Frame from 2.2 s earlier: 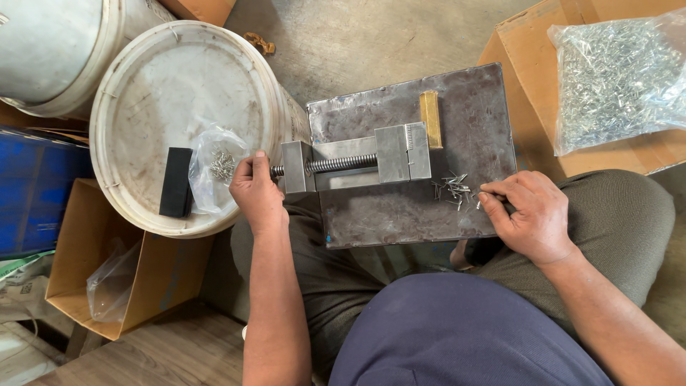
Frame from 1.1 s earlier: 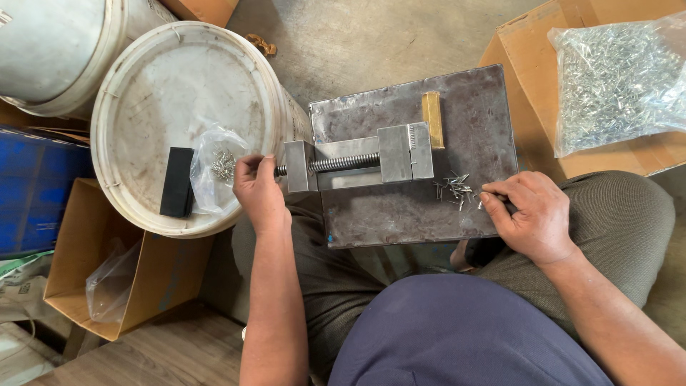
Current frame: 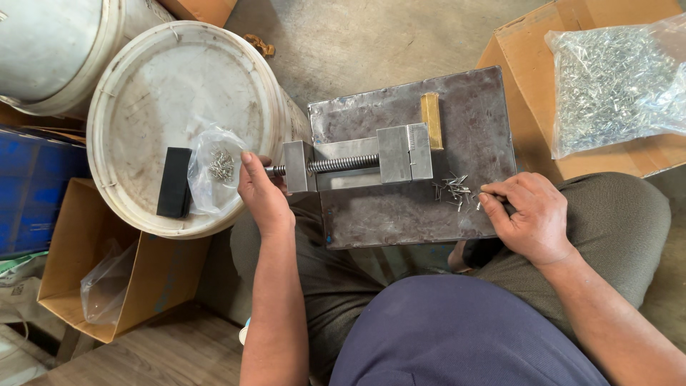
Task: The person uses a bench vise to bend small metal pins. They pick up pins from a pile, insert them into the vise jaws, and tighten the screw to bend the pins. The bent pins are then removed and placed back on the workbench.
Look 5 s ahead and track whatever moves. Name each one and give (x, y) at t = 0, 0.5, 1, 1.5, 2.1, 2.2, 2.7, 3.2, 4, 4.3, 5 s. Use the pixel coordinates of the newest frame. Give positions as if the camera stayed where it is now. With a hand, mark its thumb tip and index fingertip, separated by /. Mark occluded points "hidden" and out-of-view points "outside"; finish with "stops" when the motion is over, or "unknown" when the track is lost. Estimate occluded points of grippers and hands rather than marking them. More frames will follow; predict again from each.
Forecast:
small metal pin: hidden hidden hidden hidden (459, 196) (464, 196) (438, 197) (433, 199) (432, 173) (405, 163) hidden
left hand: (243, 156)/(271, 165) (248, 153)/(270, 167) (255, 152)/(271, 171) (220, 187)/(218, 185) (429, 210)/(428, 200) (431, 204)/(429, 182) (426, 200)/(432, 189) (419, 195)/(421, 193) (410, 192)/(418, 193) (414, 193)/(422, 194) (421, 202)/(431, 205)
right hand: (481, 195)/(487, 190) (481, 193)/(486, 189) (480, 193)/(484, 187) (476, 193)/(476, 185) (466, 199)/(470, 195) (471, 199)/(476, 195) (448, 193)/(446, 201) (446, 193)/(444, 201) (434, 176)/(437, 169) (409, 163)/(411, 158) (433, 211)/(422, 195)

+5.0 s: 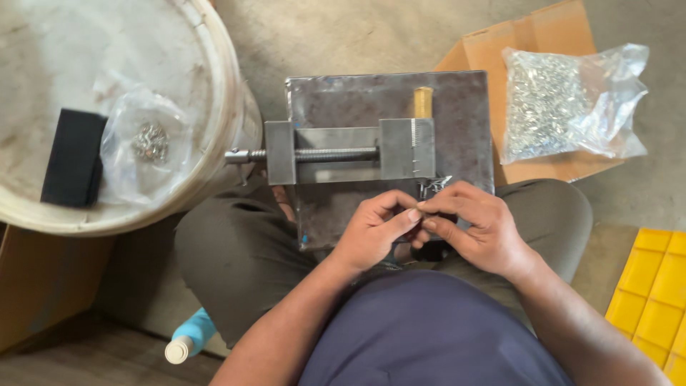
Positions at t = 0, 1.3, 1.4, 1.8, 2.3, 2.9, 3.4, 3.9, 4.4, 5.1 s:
small metal pin: (421, 212) (432, 196) (429, 174) (413, 165) hidden hidden hidden hidden hidden hidden
small metal pin: hidden hidden hidden hidden hidden hidden hidden (447, 180) (420, 199) (428, 203)
left hand: (415, 211)/(422, 214) (412, 205)/(424, 202) (411, 203)/(420, 196) (416, 207)/(417, 198) (414, 204)/(414, 205) (421, 211)/(419, 210) (425, 214)/(421, 209) (430, 216)/(427, 201) (410, 195)/(423, 192) (420, 204)/(426, 207)
right hand: (434, 221)/(426, 204) (440, 196)/(446, 189) (438, 177)/(443, 170) (419, 167)/(419, 158) (450, 191)/(450, 182) (445, 187)/(446, 180) (445, 194)/(448, 177) (454, 182)/(456, 175) (427, 203)/(425, 196) (435, 206)/(432, 196)

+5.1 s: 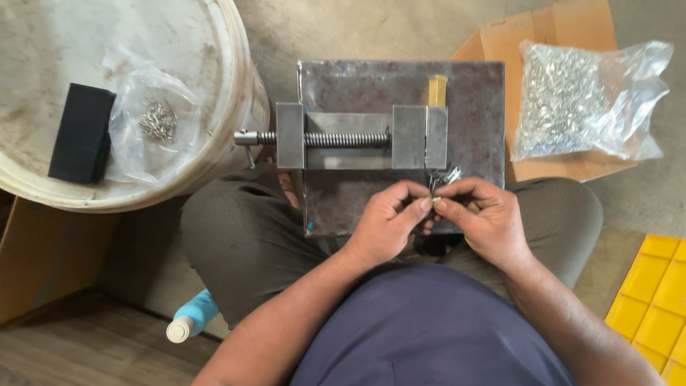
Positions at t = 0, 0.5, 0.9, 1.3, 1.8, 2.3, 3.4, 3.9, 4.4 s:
small metal pin: (435, 199) (436, 154) (432, 156) hidden hidden hidden hidden hidden hidden
small metal pin: hidden hidden hidden hidden hidden (456, 185) (439, 196) stops
left hand: (427, 200)/(433, 204) (429, 199)/(430, 197) (430, 200)/(430, 197) (425, 199)/(425, 198) (429, 202)/(430, 200) (431, 203)/(431, 202) (434, 200)/(447, 198) (427, 198)/(443, 208) (426, 199)/(439, 199)
right hand: (443, 203)/(440, 192) (446, 157)/(450, 149) (439, 162)/(440, 153) (478, 150)/(479, 139) (460, 188)/(466, 169) (462, 187)/(470, 184) (437, 197)/(447, 190) (433, 208)/(448, 199) (449, 200)/(445, 187)

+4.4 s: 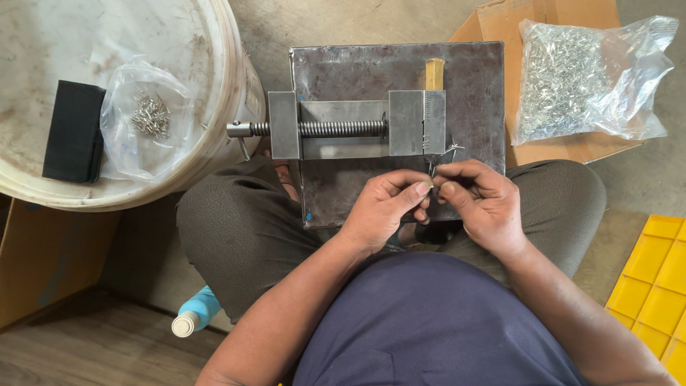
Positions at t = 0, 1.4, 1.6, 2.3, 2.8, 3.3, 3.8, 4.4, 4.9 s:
small metal pin: (433, 184) (437, 142) (434, 145) hidden hidden hidden hidden hidden hidden
small metal pin: hidden hidden hidden (433, 190) (434, 193) (456, 165) (437, 140) hidden hidden
right hand: (444, 186)/(441, 173) (446, 144)/(449, 137) (444, 146)/(445, 138) (439, 197)/(437, 181) (439, 196)/(445, 188) (458, 165)/(469, 158) (445, 141)/(450, 134) (455, 174)/(461, 164) (444, 199)/(441, 192)

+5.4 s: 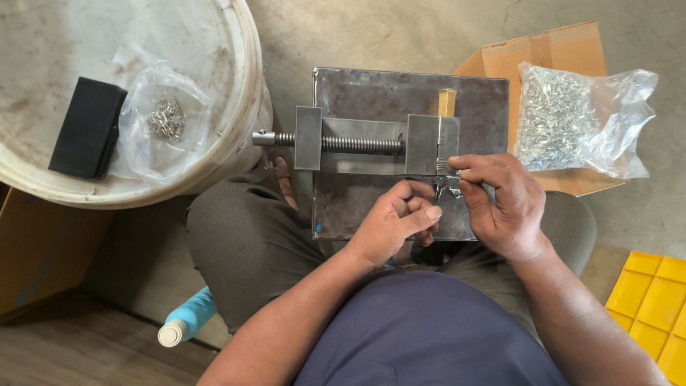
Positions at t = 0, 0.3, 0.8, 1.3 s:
small metal pin: (453, 177) (452, 173) (443, 171) (438, 170)
right hand: (458, 176)/(469, 175) (457, 174)/(469, 168) (450, 174)/(455, 169) (441, 176)/(444, 166)

